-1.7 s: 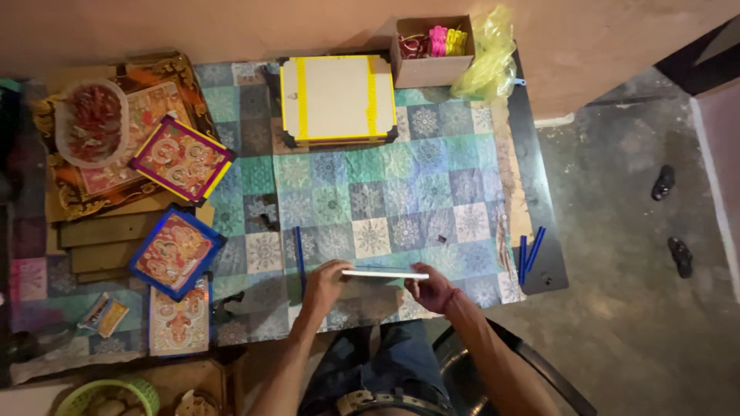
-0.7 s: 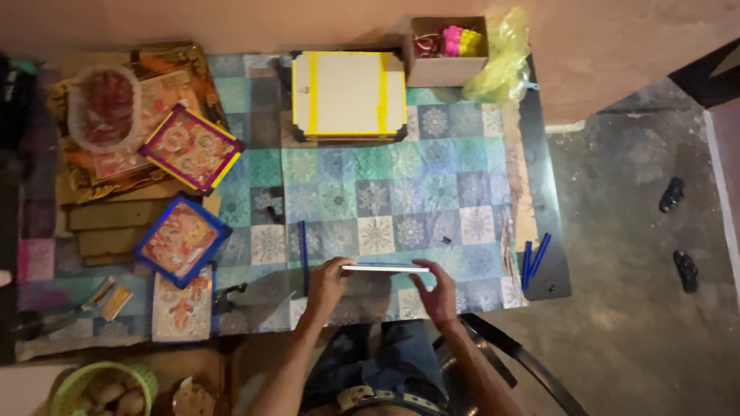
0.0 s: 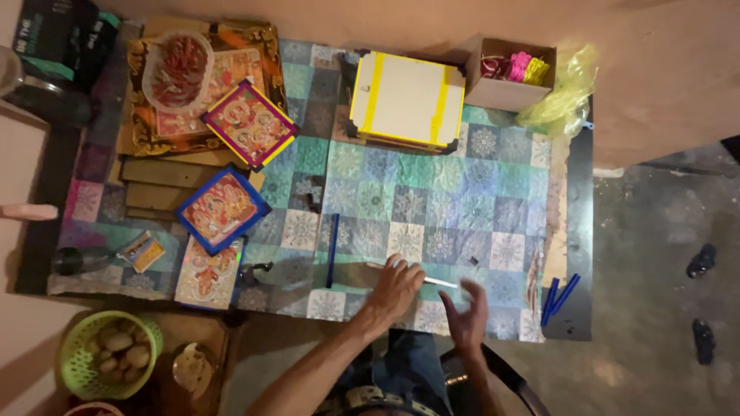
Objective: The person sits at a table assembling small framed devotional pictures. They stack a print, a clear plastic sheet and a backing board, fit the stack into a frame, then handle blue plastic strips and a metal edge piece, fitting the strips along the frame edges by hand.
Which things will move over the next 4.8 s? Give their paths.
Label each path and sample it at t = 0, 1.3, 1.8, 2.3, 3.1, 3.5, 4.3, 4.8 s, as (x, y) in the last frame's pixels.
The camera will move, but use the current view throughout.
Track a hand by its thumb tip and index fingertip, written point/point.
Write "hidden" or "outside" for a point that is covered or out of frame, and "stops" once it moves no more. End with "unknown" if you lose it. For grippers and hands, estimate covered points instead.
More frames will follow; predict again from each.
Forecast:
picture panel with wood-grain backing: (413, 276) (407, 279) (402, 279) (399, 278) (377, 266) (376, 265) (379, 268) (390, 272)
long blue strip with black corner: (333, 250) (497, 334) (474, 302) (467, 298) (442, 281) (430, 279) (417, 277) (427, 280)
left hand: (415, 283)/(418, 281) (404, 283)/(414, 278) (402, 282)/(412, 278) (403, 282)/(412, 278) (376, 272)/(380, 261) (370, 267)/(372, 260) stops
right hand: (441, 292)/(456, 281) (527, 358)/(515, 363) (513, 311)/(509, 316) (503, 305)/(499, 309) (473, 285)/(474, 287) (463, 283)/(464, 277) (478, 297)/(484, 285) (465, 294)/(467, 284)

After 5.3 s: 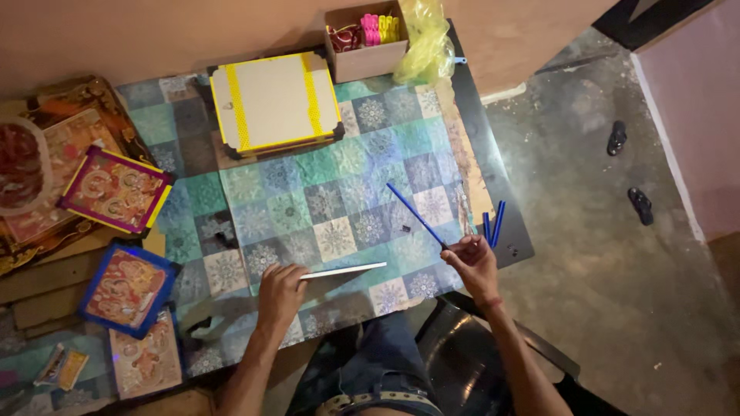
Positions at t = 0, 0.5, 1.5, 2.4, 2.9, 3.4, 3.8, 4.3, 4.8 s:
long blue strip with black corner: (417, 216) (406, 211) (417, 232) (433, 270) (442, 296) (425, 291) (419, 275) (282, 268) (277, 268)
left hand: (306, 282)/(307, 271) (306, 283)/(308, 272) (310, 279)/(310, 270) (310, 280)/(311, 268) (310, 278)/(312, 269) (313, 280)/(311, 270) (316, 276)/(314, 269) (323, 274)/(320, 265) (330, 268)/(325, 258)
right hand: (446, 253)/(460, 242) (433, 253)/(443, 243) (446, 236)/(448, 224) (446, 229)/(444, 221) (437, 234)/(426, 231) (421, 242)/(412, 236) (397, 247)/(393, 234) (254, 257)/(249, 242) (240, 265)/(233, 255)

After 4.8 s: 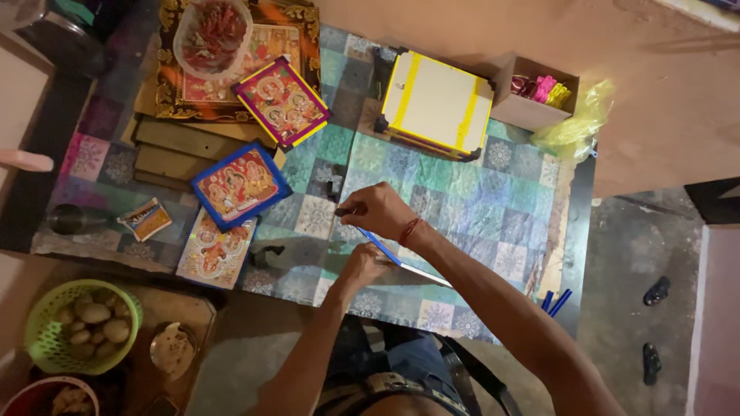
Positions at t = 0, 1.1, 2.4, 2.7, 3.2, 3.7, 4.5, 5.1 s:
long blue strip with black corner: (372, 240) (372, 240) (426, 274) (424, 275) (427, 276) (407, 274) (402, 273) (318, 244)
left hand: (399, 265)/(399, 254) (399, 265)/(400, 259) (396, 262)/(397, 252) (391, 261)/(397, 256) (384, 264)/(392, 257) (378, 268)/(389, 259) (390, 276)/(396, 267) (304, 257)/(315, 239)
right hand: (345, 221)/(342, 209) (347, 223)/(346, 209) (381, 265)/(378, 261) (387, 267)/(384, 262) (391, 274)/(383, 257) (425, 289)/(432, 266) (423, 283)/(426, 268) (423, 284)/(420, 277)

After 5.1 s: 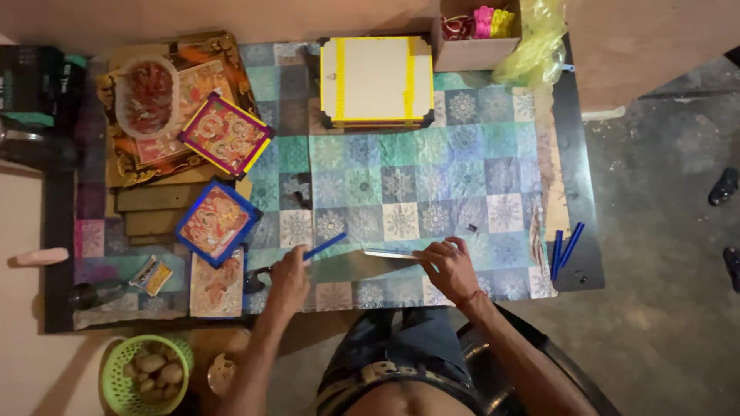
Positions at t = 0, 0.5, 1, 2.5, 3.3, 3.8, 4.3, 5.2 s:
long blue strip with black corner: (312, 252) (321, 262) (325, 258) (326, 251) (357, 258) (361, 259) (375, 261) (394, 262)
left hand: (302, 268)/(307, 248) (322, 271)/(324, 255) (325, 266)/(329, 252) (326, 259)/(335, 249) (365, 266)/(367, 251) (365, 267)/(378, 258) (381, 272)/(393, 258) (400, 271)/(411, 259)
right hand: (421, 260)/(415, 255) (420, 261)/(416, 256) (419, 262)/(416, 257) (420, 262)/(416, 256) (421, 264)/(417, 258) (420, 264)/(419, 250) (419, 268)/(422, 253) (444, 268)/(446, 262)

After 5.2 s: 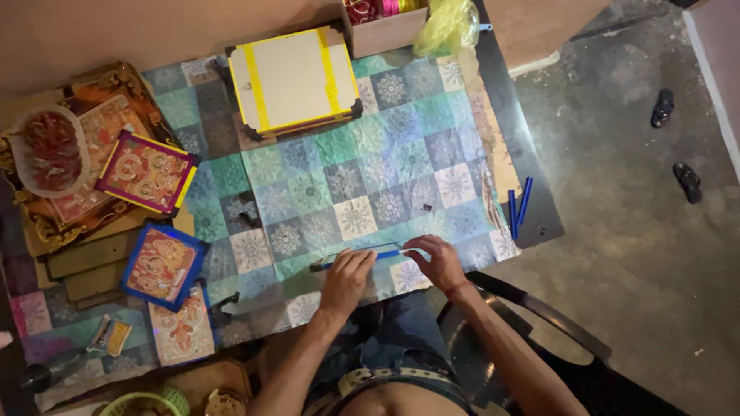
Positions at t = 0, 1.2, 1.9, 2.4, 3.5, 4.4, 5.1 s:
long blue strip with black corner: (356, 260) (360, 254) (367, 251) (367, 253) (367, 248) (338, 243) (333, 243)
left hand: (364, 267)/(373, 252) (372, 263)/(379, 248) (376, 253)/(369, 237) (332, 255)/(323, 245) (339, 260)/(337, 246) (342, 274)/(336, 266) (344, 272)/(334, 267)
right hand: (407, 253)/(407, 247) (403, 247)/(408, 240) (410, 242)/(410, 239) (409, 243)/(411, 239) (432, 233)/(421, 227) (394, 242)/(388, 237) (390, 242)/(385, 239)

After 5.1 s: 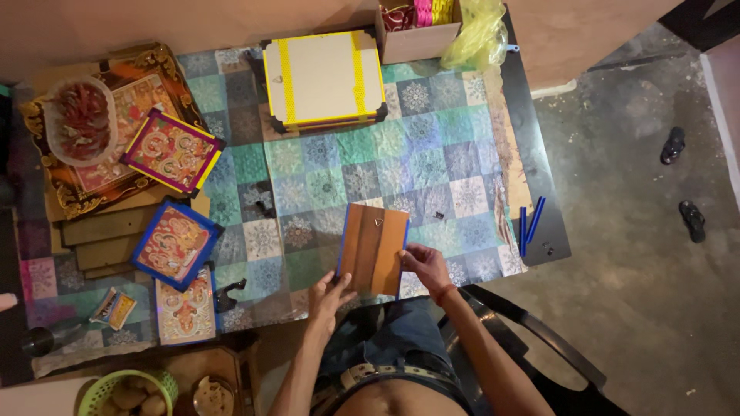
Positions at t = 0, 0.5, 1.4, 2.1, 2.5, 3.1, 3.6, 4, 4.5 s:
short blue plastic strip: (523, 231) (523, 231) (523, 231) (523, 231) (523, 231) (523, 231) (523, 231) (515, 229) (455, 209)
left hand: (349, 273)/(339, 267) (352, 272)/(350, 267) (355, 269)/(343, 257) (346, 256)/(344, 242) (350, 260)/(347, 249) stops
right hand: (399, 248)/(394, 244) (403, 241)/(398, 237) (400, 249)/(396, 245) (399, 250)/(396, 239) (399, 256)/(395, 239) (418, 257)/(417, 235) (525, 234)/(533, 231) (503, 236)/(511, 230) (459, 229)/(454, 223)

